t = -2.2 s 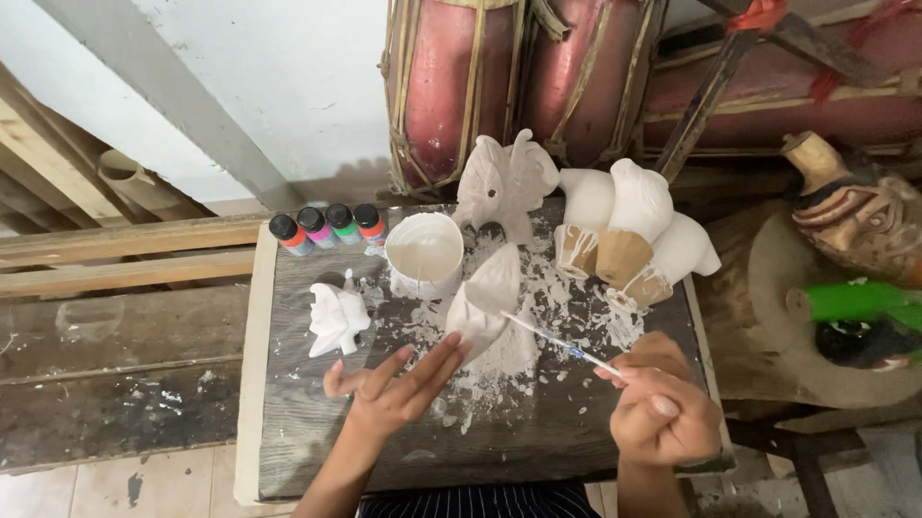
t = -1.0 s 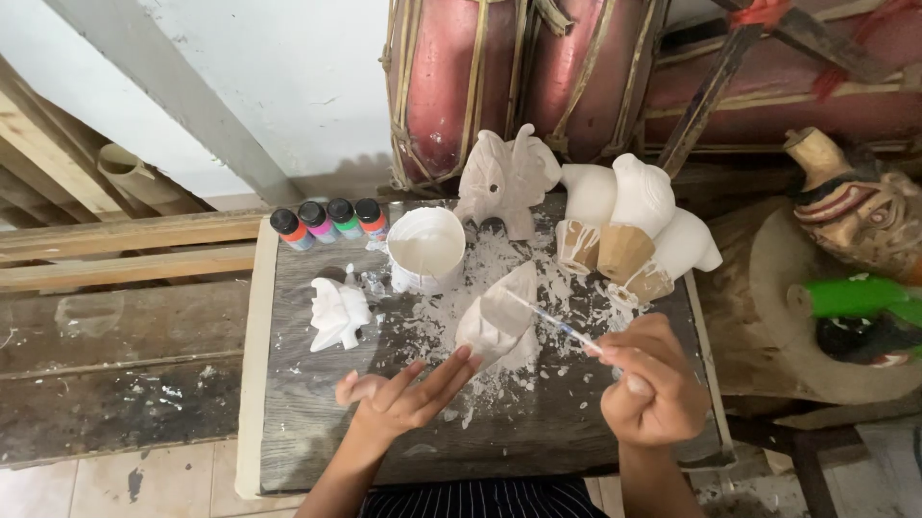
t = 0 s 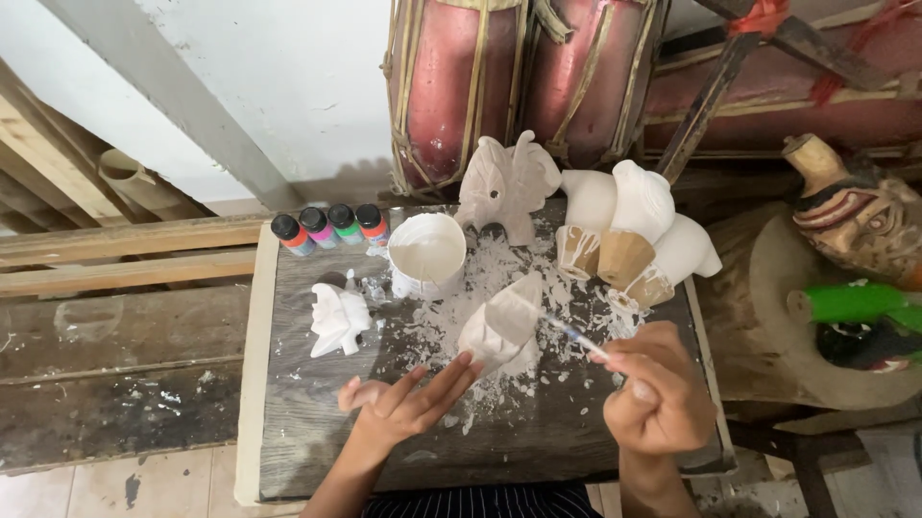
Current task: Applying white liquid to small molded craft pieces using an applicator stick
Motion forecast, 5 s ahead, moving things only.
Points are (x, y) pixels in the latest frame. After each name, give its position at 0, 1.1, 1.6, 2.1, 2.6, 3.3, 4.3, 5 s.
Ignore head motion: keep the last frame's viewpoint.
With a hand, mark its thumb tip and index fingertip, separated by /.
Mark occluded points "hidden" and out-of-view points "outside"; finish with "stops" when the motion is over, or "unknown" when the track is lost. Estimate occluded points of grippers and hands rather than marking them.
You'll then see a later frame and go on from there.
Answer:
thin white and blue paintbrush: (568, 329) (595, 346) (573, 343) (588, 330) (584, 345) (570, 328) (554, 322) (557, 325)
white carved puppet head with pointed crown: (501, 322) (502, 323) (500, 323) (503, 328) (494, 322) (481, 306) (484, 317) (487, 321)
left hand: (472, 378)/(473, 366) (465, 378)/(471, 366) (466, 381)/(470, 369) (469, 382)/(470, 372) (459, 379)/(457, 364) (470, 370)/(459, 349) (476, 370)/(495, 355) (476, 376)/(501, 359)
right hand: (637, 372)/(621, 357) (691, 404)/(662, 379) (648, 380)/(630, 370) (671, 377)/(650, 356) (673, 388)/(647, 365) (644, 360)/(621, 346) (601, 337)/(582, 331) (600, 331)/(581, 326)

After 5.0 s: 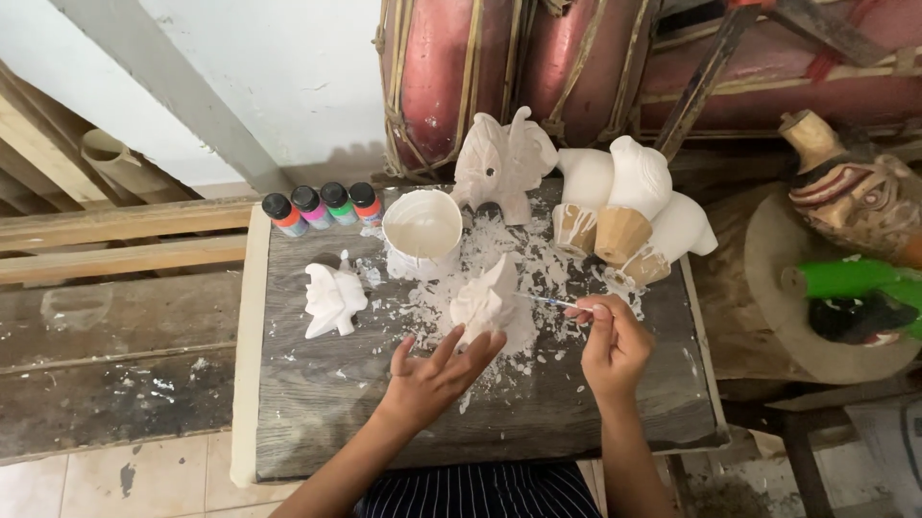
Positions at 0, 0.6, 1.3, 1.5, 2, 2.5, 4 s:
thin white and blue paintbrush: (556, 302) (555, 301) (554, 301) (554, 295) (477, 216) (431, 236) (542, 287)
white carved puppet head with pointed crown: (486, 299) (483, 297) (478, 298) (470, 296) stops
left hand: (475, 355)/(500, 336) (441, 347)/(494, 335) (475, 358)/(467, 319) (461, 352)/(451, 311) (448, 343)/(436, 310) (435, 340)/(432, 299) (435, 338)/(430, 299)
right hand: (600, 307)/(581, 303) (604, 311)/(585, 304) (615, 307)/(586, 309) (618, 302)/(589, 304) (519, 205)/(500, 211) (431, 226)/(436, 232) (607, 280)/(578, 290)

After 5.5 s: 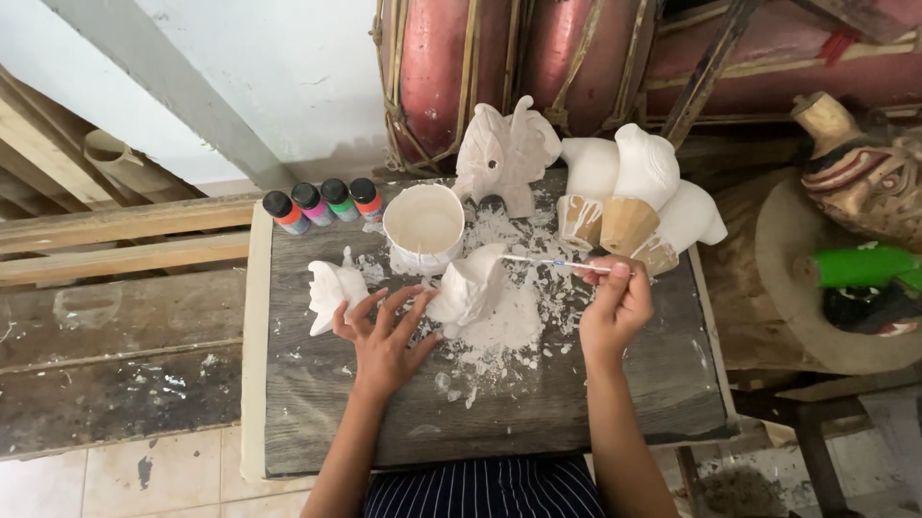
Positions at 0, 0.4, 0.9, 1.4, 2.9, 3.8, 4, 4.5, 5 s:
thin white and blue paintbrush: (556, 263) (551, 284) (554, 268) (556, 273) (546, 318) (524, 316) (524, 321) (518, 334) (516, 335)
right hand: (623, 263)/(590, 270) (616, 287)/(589, 290) (615, 264)/(587, 272) (611, 273)/(585, 276) (603, 332)/(576, 330) (584, 341)/(561, 332) (577, 341)/(554, 333) (566, 360)/(552, 346) (560, 359)/(540, 349)

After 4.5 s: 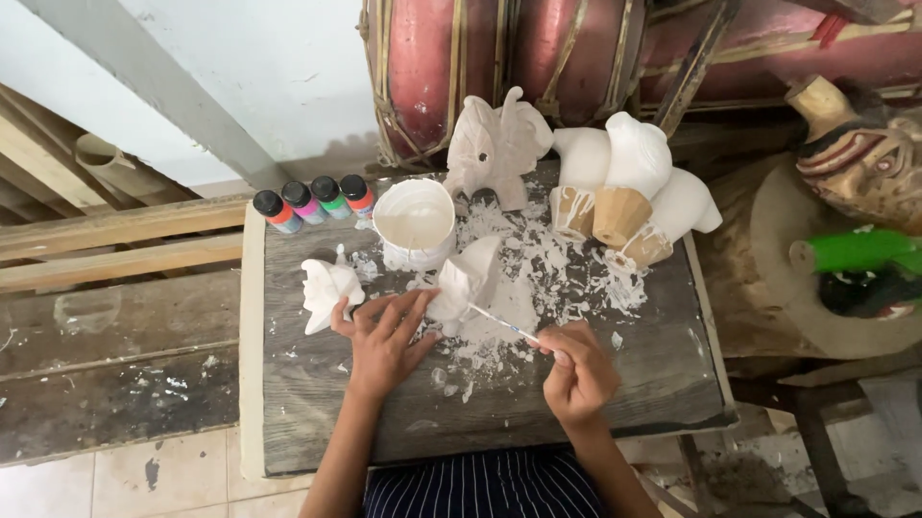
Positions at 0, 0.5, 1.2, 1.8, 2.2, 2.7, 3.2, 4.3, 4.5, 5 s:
thin white and blue paintbrush: (509, 327) (506, 328) (518, 324) (516, 327) (526, 321) (536, 315) (553, 326) (579, 318) (585, 313) (602, 309)
white carved puppet head with pointed crown: (465, 281) (468, 279) (469, 280) (469, 279) (469, 278) (469, 280) (464, 284) (476, 282) (484, 281) (467, 286)
left hand: (443, 324)/(432, 292) (441, 331)/(437, 290) (439, 330)/(437, 287) (438, 327)/(435, 285) (436, 330)/(433, 286) (448, 339)/(443, 290) (448, 316)/(449, 298) (465, 298)/(463, 296) (463, 295)/(465, 290) (486, 305)/(494, 318)
right hand: (558, 351)/(543, 338) (551, 351)/(531, 341) (564, 348)/(545, 339) (564, 343)/(544, 338) (574, 333)/(551, 331) (594, 328)/(567, 326) (600, 334)/(572, 334) (634, 334)/(616, 327) (657, 332)/(634, 326) (680, 328)/(651, 325)

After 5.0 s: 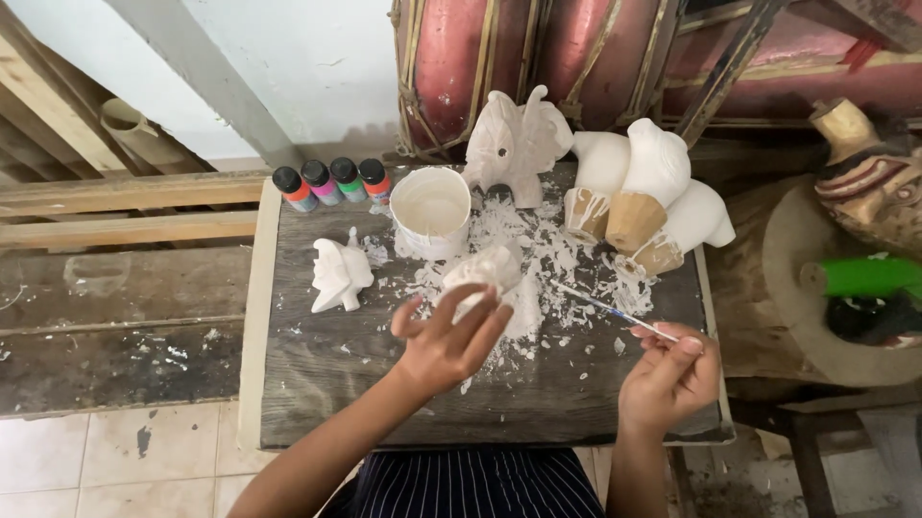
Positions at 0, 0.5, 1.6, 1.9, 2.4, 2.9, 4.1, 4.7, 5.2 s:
thin white and blue paintbrush: (614, 312) (582, 307) (547, 234) (476, 191) (460, 231) (466, 256) (503, 235) (557, 306) (539, 311)
white plastic paint cup: (431, 210) (431, 210) (431, 210) (432, 213) (457, 251) (458, 248) (448, 238) (430, 214) (430, 213)
left hand: (500, 297)/(508, 310) (491, 362)/(503, 353) (471, 328)/(448, 301) (466, 258)/(387, 191) (480, 276)/(418, 221) (485, 279)/(427, 221) (470, 261)/(400, 206) (455, 245)/(371, 185) (465, 330)/(407, 279)
right hand: (691, 337)/(662, 332) (657, 321)/(626, 323) (618, 232)/(586, 236) (498, 177)/(487, 185) (471, 232)/(460, 227) (491, 255)/(480, 255) (558, 236)/(536, 233) (632, 296)/(600, 306) (599, 310)/(573, 318)

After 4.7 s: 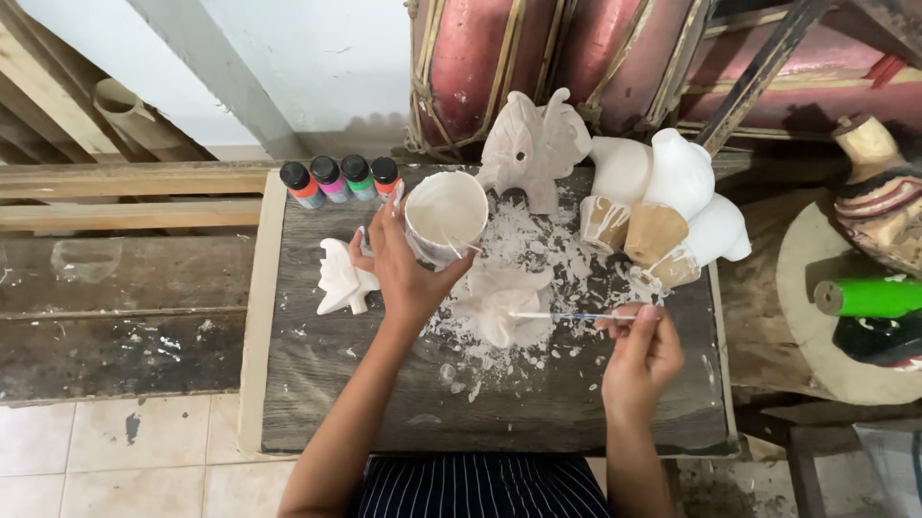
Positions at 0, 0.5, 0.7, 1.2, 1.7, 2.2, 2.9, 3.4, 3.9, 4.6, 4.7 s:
thin white and blue paintbrush: (573, 317) (556, 322) (551, 327) (552, 331) (547, 342) (549, 346) (532, 353) (534, 335) (530, 343) (535, 330) (538, 328)
left hand: (472, 250)/(388, 186) (477, 337)/(420, 282) (500, 352)/(444, 295) (503, 350)/(446, 304) (502, 352)/(454, 303) (502, 354)/(455, 305) (503, 353)/(455, 307) (504, 355)/(458, 311) stops
right hand: (652, 311)/(619, 319) (619, 324)/(591, 330) (614, 332)/(585, 336) (606, 359)/(594, 349) (600, 377)/(586, 363) (602, 377)/(590, 364) (570, 374)/(560, 363) (576, 356)/(565, 347) (572, 367)/(556, 350) (579, 353)/(563, 341) (584, 349)/(568, 337)

